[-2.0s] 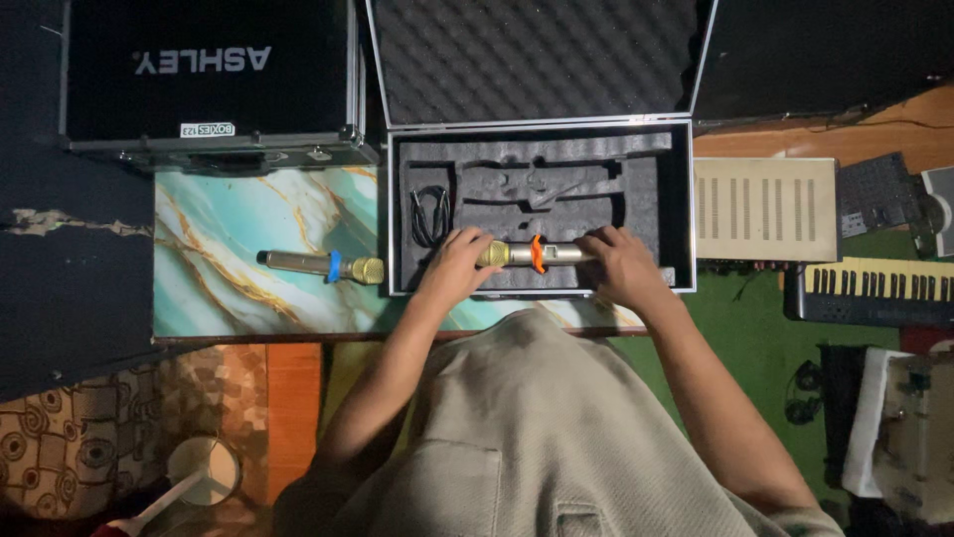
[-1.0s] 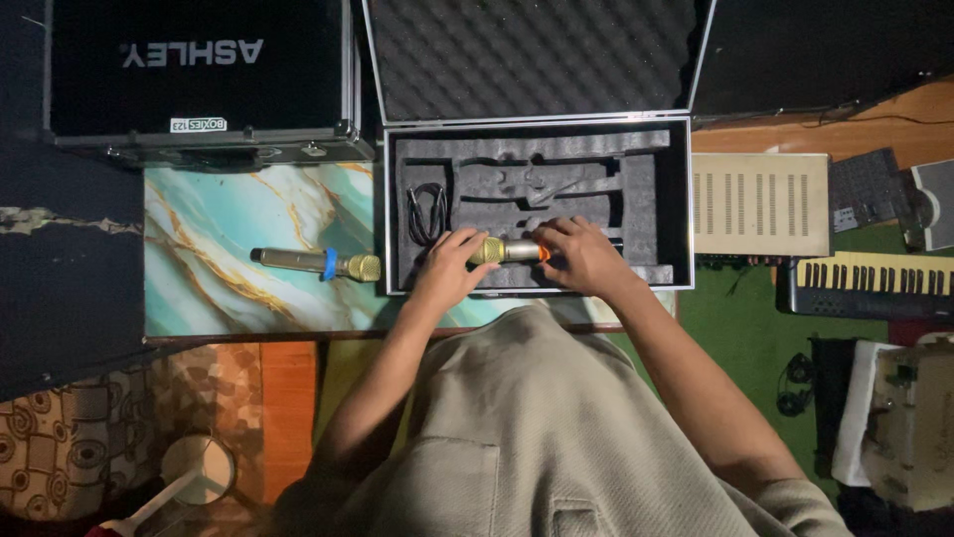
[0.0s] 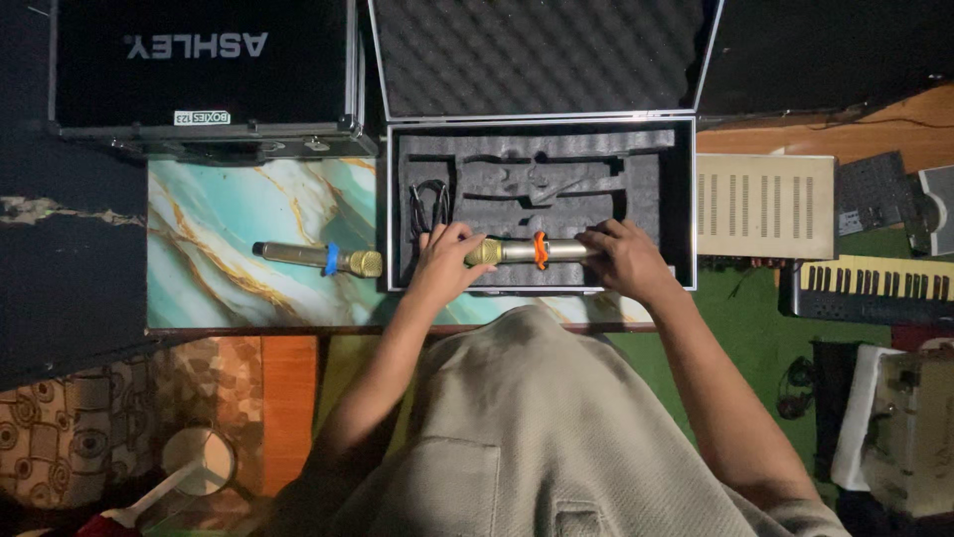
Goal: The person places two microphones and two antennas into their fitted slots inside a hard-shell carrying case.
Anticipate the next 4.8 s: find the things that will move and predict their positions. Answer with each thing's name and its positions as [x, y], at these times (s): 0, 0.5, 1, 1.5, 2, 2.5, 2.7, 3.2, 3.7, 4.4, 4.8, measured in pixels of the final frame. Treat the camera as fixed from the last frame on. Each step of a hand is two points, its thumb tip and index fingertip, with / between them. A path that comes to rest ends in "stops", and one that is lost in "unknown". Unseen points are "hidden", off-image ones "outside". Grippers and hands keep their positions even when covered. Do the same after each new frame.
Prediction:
gold microphone with orange ring: [540, 251] [539, 251] [537, 252] [541, 250] [539, 249] [541, 248] [543, 245] [550, 240] [553, 237] [543, 246] [542, 248]
left hand: [493, 271]/[484, 237] [491, 268]/[485, 239] [509, 264]/[510, 246] [521, 257]/[533, 248] [526, 259]/[522, 248] [529, 255]/[533, 247] [528, 253]/[533, 244] [536, 249]/[542, 232] [543, 256]/[548, 225] [498, 263]/[502, 234] [496, 259]/[501, 239]

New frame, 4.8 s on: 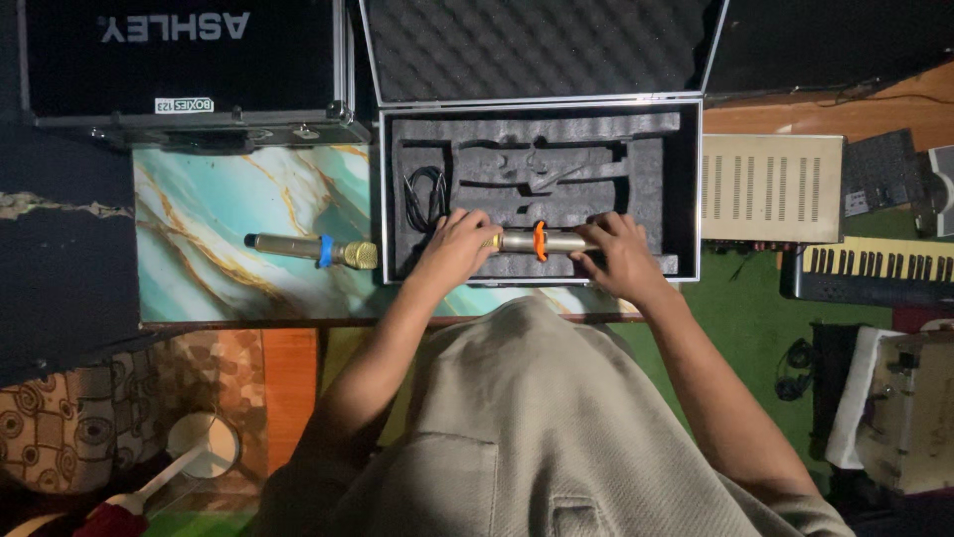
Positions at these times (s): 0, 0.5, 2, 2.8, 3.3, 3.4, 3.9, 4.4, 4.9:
left hand: [494, 253]/[499, 232] [483, 252]/[488, 225] [489, 253]/[474, 180] [248, 483]/[178, 448] outside outside outside [28, 320]/[9, 284] [123, 235]/[113, 198]
right hand: [576, 258]/[578, 230] [590, 258]/[592, 238] [673, 244]/[707, 178] [455, 312]/[427, 248] [202, 454]/[168, 414] [178, 459]/[148, 417] [155, 353]/[130, 316] [202, 263]/[197, 217] [233, 263]/[245, 224]

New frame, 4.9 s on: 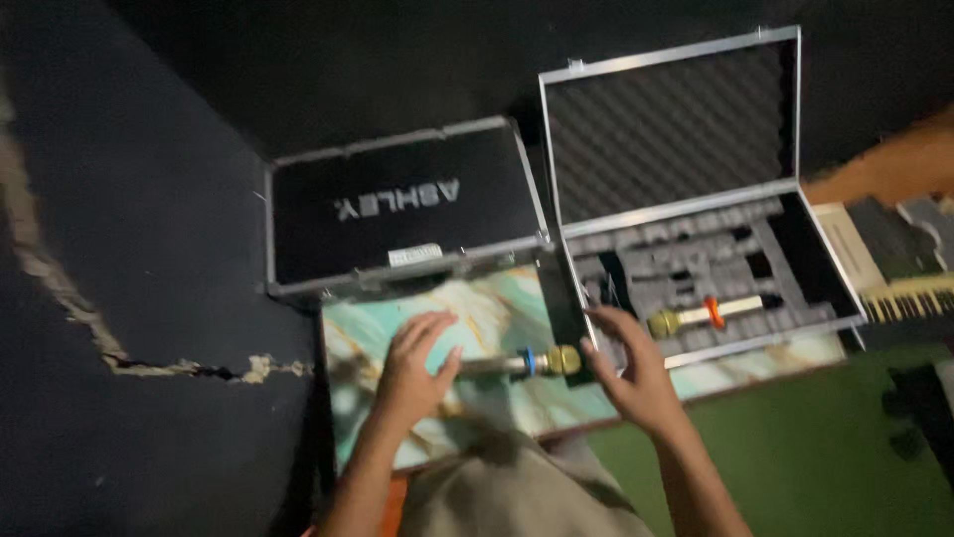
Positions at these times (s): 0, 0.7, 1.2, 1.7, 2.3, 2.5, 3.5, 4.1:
gold microphone with blue ring: [511, 364] [511, 363] [509, 364] [518, 335] [537, 309] [539, 311] [533, 343] [691, 365]
left hand: [455, 350]/[451, 318] [475, 384]/[471, 359] [476, 383]/[470, 359] [451, 347]/[449, 330] [463, 329]/[463, 311] [464, 334]/[458, 311] [446, 345]/[451, 322] [609, 335]/[615, 316]
right hand: [586, 345]/[591, 310] [554, 375]/[540, 342] [561, 368]/[540, 339] [595, 320]/[583, 297] [614, 294]/[604, 268] [616, 295]/[606, 269] [628, 354]/[624, 321] [798, 413]/[800, 371]

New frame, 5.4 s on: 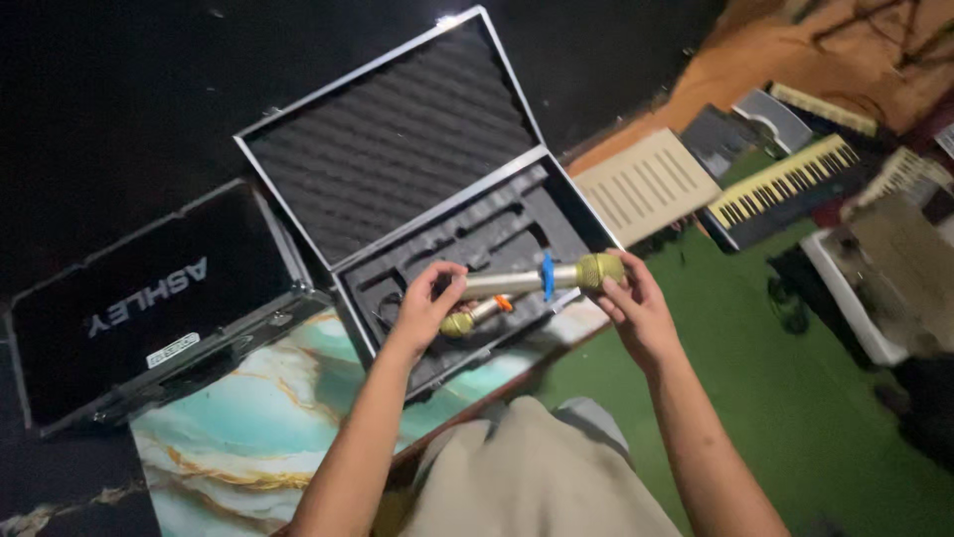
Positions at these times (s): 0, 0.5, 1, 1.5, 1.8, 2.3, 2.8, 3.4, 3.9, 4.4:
gold microphone with blue ring: [528, 280] [479, 246] [495, 213] [496, 211] [493, 210] [506, 209] [487, 224] [472, 218] [468, 226] [468, 230]
left hand: [461, 279]/[463, 271] [424, 271]/[420, 259] [451, 254]/[445, 243] [453, 243]/[448, 236] [450, 249]/[449, 243] [482, 230]/[453, 204] [467, 205]/[430, 185] [423, 240]/[401, 238] [429, 263]/[407, 250] [430, 263]/[408, 249]
right hand: [608, 281]/[610, 253] [546, 216]/[536, 196] [525, 201]/[512, 185] [513, 204]/[507, 197] [525, 188]/[511, 184] [507, 197]/[495, 192] [504, 193]/[492, 177] [526, 200]/[514, 192] [513, 206]/[506, 197] [511, 212]/[505, 201]

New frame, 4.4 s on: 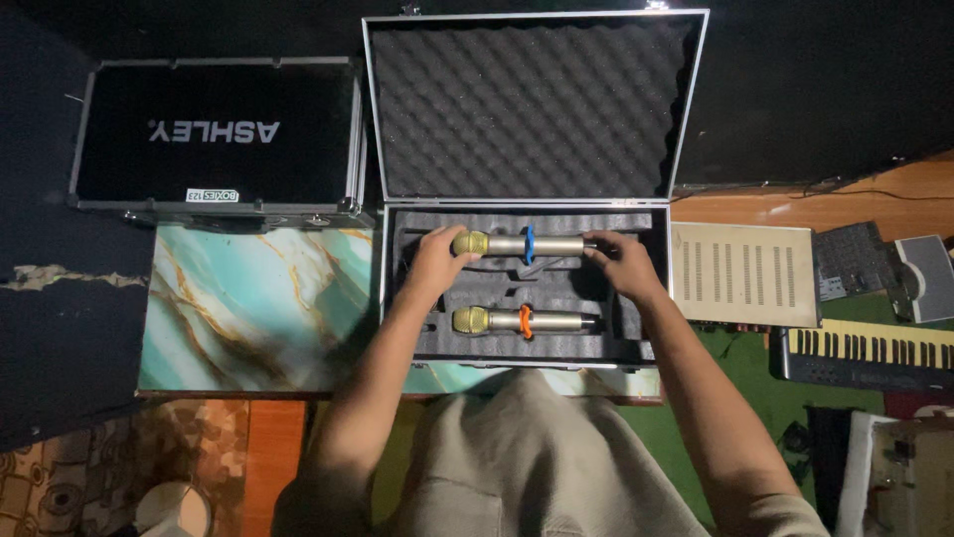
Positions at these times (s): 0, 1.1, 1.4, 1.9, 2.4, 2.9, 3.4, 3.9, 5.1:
left hand: [477, 256]/[464, 229] [473, 254]/[468, 235] [471, 257]/[467, 237] [468, 250]/[469, 240] [468, 253]/[468, 239] [467, 253]/[467, 239] [472, 262]/[463, 233] [472, 265]/[466, 237] [472, 279]/[460, 236]
right hand: [587, 252]/[587, 236] [584, 249]/[584, 234] [587, 252]/[584, 233] [581, 258]/[585, 237] [587, 270]/[581, 241] [582, 267]/[583, 241] [579, 272]/[587, 234] stops

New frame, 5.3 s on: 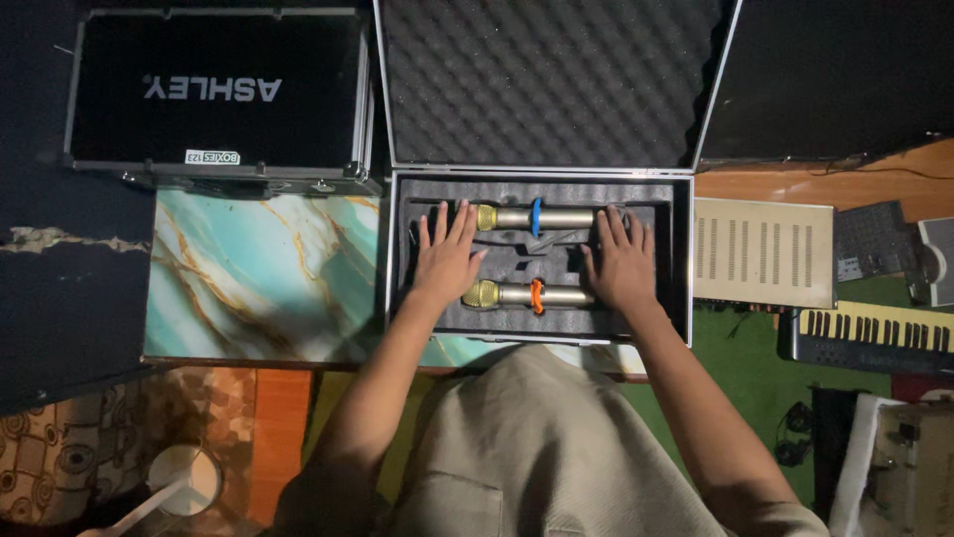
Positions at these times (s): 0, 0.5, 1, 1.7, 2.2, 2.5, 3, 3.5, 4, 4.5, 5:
left hand: [483, 254]/[471, 207] [478, 247]/[461, 193] [450, 317]/[443, 253] [481, 333]/[472, 275] [480, 333]/[472, 276] [457, 318]/[450, 261] [405, 288]/[414, 225] [662, 390]/[703, 340] outside outside outside
right hand: [586, 249]/[604, 212] [615, 256]/[639, 207] [704, 330]/[726, 270] [725, 330]/[733, 275] [733, 314]/[736, 261] [709, 322]/[719, 270] [688, 399]/[726, 355] outside outside outside outside

